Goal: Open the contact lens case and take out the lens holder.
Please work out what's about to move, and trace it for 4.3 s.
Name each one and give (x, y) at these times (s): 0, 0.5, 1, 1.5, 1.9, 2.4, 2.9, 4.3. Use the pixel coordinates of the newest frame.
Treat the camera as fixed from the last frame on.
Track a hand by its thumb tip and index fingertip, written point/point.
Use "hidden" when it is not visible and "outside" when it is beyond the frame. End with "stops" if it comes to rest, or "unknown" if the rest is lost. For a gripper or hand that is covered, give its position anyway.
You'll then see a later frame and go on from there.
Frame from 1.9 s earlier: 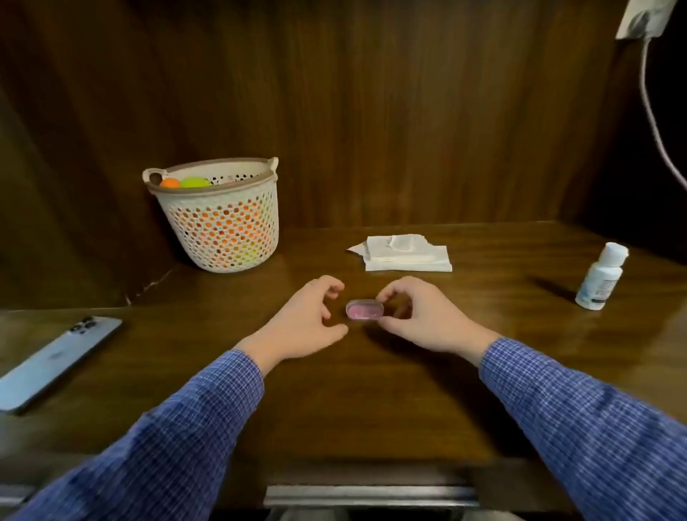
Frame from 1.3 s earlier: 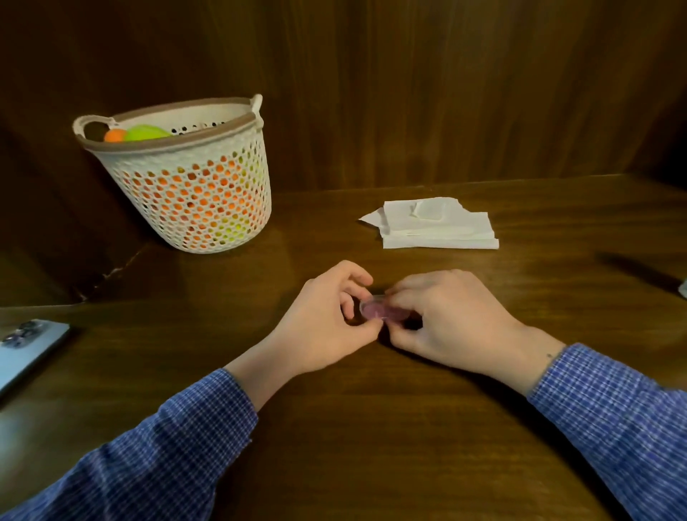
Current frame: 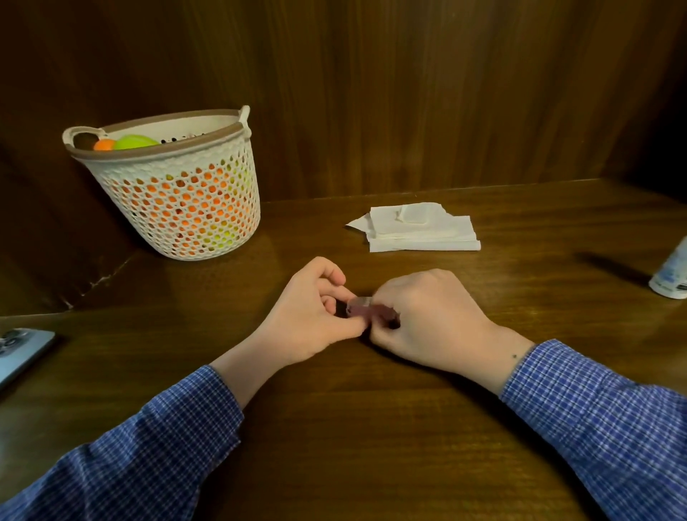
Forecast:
clear plastic hinged case: (368, 309) (382, 304) (378, 299) (373, 295) (374, 294) (370, 294) (373, 306) (374, 299)
translucent two-well lens holder: (371, 313) (380, 320) (380, 316) (377, 315) (376, 313) (388, 311) (396, 341) (396, 343)
pink round lid: hidden (391, 318) (390, 314) (385, 313) (386, 312) (399, 310) (408, 340) (407, 344)
pink round lid: (360, 310) (369, 317) (369, 314) (366, 313) (364, 310) (377, 309) (383, 337) (385, 340)
left hand: (367, 323)/(348, 285) (376, 327)/(357, 280) (378, 326)/(353, 274) (377, 325)/(350, 271) (377, 324)/(350, 268) (374, 323)/(359, 277) (371, 321)/(363, 290) (380, 324)/(385, 310)
right hand: (359, 313)/(371, 321) (394, 271)/(394, 271) (396, 279)/(395, 276) (380, 310)/(380, 310) (380, 312)/(386, 307) (392, 307)/(395, 300) (394, 289)/(396, 285) (392, 330)/(401, 320)

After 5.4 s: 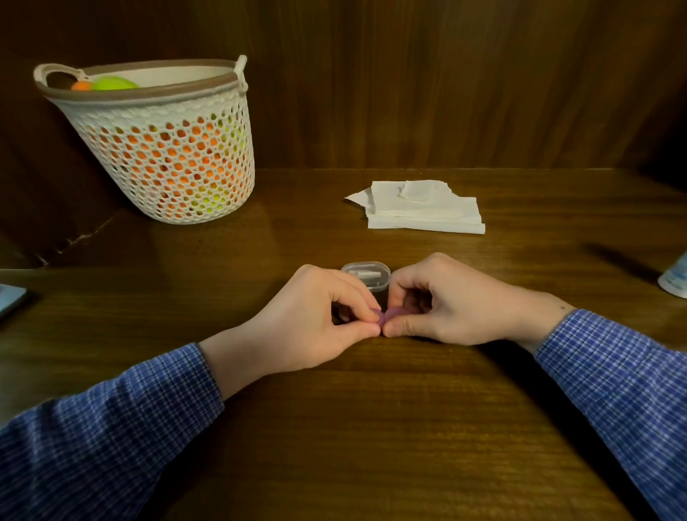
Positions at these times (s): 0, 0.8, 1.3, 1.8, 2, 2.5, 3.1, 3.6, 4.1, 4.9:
pink round lid: (394, 315) (393, 314) (392, 313) (393, 313) (394, 313) (394, 313) (394, 313) (397, 300) (411, 288) (409, 292)
left hand: (377, 326)/(384, 319) (374, 324)/(381, 317) (375, 324)/(383, 316) (375, 323)/(382, 315) (375, 323)/(382, 315) (375, 323)/(382, 315) (373, 322)/(382, 315) (374, 324)/(381, 316) (373, 325)/(382, 314) (359, 321)/(382, 281)
right hand: (379, 328)/(390, 320) (389, 322)/(377, 279) (392, 319)/(381, 287) (395, 319)/(381, 285) (382, 325)/(377, 283) (385, 323)/(376, 285) (388, 323)/(373, 285) (396, 306)/(380, 282) (405, 292)/(404, 282) (396, 321)/(404, 292)

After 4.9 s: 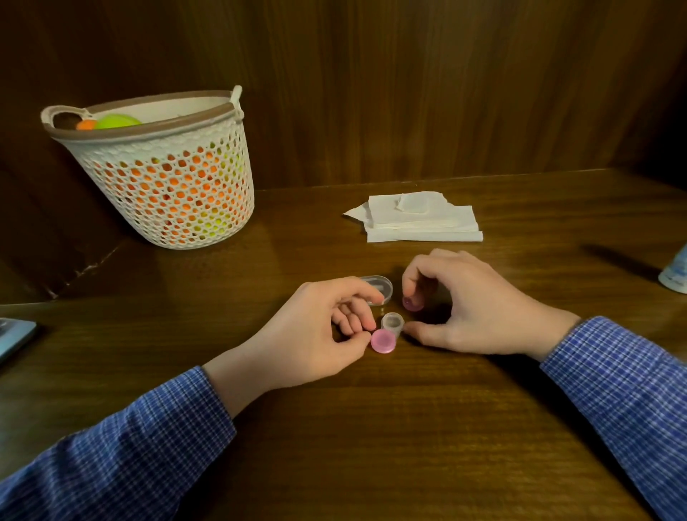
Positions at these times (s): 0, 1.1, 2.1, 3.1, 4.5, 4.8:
pink round lid: (383, 341) (397, 331) stops
left hand: (364, 335)/(384, 294) (383, 337)/(386, 286) stops
right hand: (400, 333)/(406, 305) (385, 343)/(379, 312) (384, 344)/(389, 336) (391, 338)/(372, 298) stops

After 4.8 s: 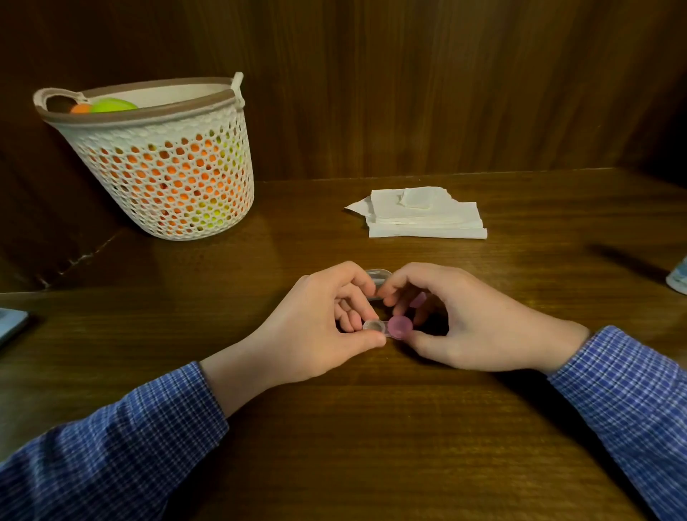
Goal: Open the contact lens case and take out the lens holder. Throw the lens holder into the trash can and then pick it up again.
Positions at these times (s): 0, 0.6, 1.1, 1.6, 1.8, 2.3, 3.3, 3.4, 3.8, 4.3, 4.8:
translucent two-well lens holder: (386, 329) (386, 329) (388, 330) (388, 330) (388, 329) (388, 329) (73, 426) outside hidden hidden outside
pink round lid: (399, 328) (400, 327) (421, 267) (439, 292) (436, 295) stops
left hand: (385, 336)/(382, 291) (385, 336)/(382, 292) (384, 336)/(382, 292) (383, 337)/(380, 294) (384, 336)/(381, 294) (387, 335)/(381, 292) (54, 497)/(39, 360) outside unknown
right hand: (393, 334)/(376, 299) (392, 341)/(379, 306) (420, 280)/(400, 258) (433, 302)/(431, 288) (434, 306)/(432, 290) (393, 355)/(378, 302) (87, 444)/(65, 320) outside unknown

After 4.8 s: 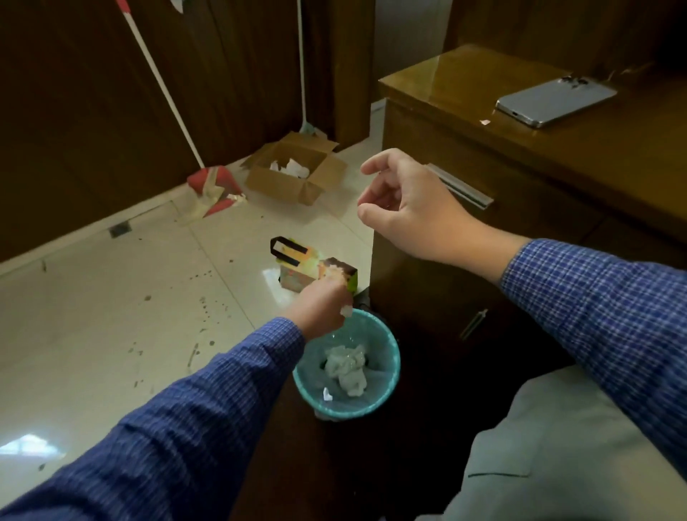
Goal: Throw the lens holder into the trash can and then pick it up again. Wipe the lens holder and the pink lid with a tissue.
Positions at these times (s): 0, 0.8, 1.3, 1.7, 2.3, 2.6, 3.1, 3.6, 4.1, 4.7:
translucent two-well lens holder: (346, 308) (378, 209) outside outside outside outside outside outside outside outside
left hand: (340, 312)/(351, 304) (384, 217)/(381, 201) outside outside outside outside outside outside outside outside
right hand: (357, 205)/(359, 169) (452, 171)/(457, 129) outside outside outside outside outside outside outside outside

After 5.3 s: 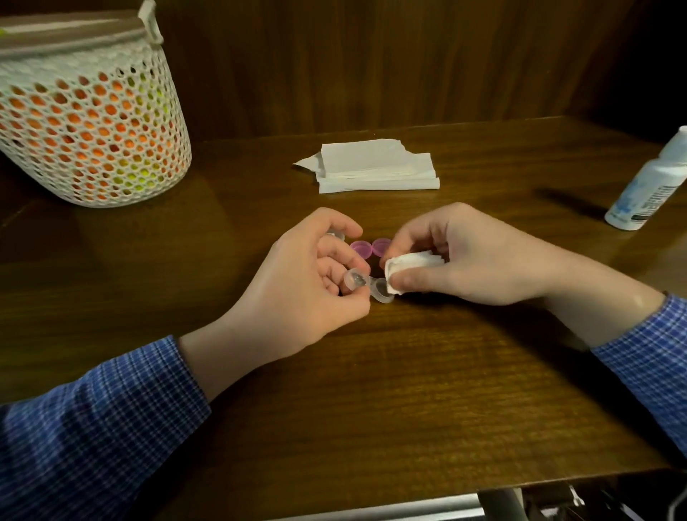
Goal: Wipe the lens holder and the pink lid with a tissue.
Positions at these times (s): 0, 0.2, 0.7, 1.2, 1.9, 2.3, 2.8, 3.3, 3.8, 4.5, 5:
translucent two-well lens holder: (369, 285) (370, 285) (367, 285) (368, 281) (362, 240) (360, 237) (363, 239) (371, 250) (371, 268) (366, 254) (372, 259)
small folded white tissue: (410, 267) (413, 258) (397, 280) (394, 287) (402, 240) (395, 224) (405, 244) (408, 264) (402, 274) (393, 258) (410, 230)
left hand: (368, 299)/(363, 233) (367, 299)/(364, 236) (366, 299)/(365, 239) (366, 291)/(362, 240) (369, 252)/(392, 242) (368, 246)/(391, 241) (362, 248)/(383, 258) (372, 273)/(388, 255) (370, 291)/(383, 278) (377, 277)/(389, 244) (364, 276)/(371, 210)
right hand: (388, 278)/(383, 278) (383, 254)/(387, 262) (382, 280)/(380, 269) (371, 289)/(385, 288) (385, 229)/(386, 234) (389, 229)/(384, 224) (389, 250)/(385, 242) (381, 264)/(385, 264) (372, 287)/(381, 252) (368, 270)/(364, 266) (383, 242)/(387, 254)

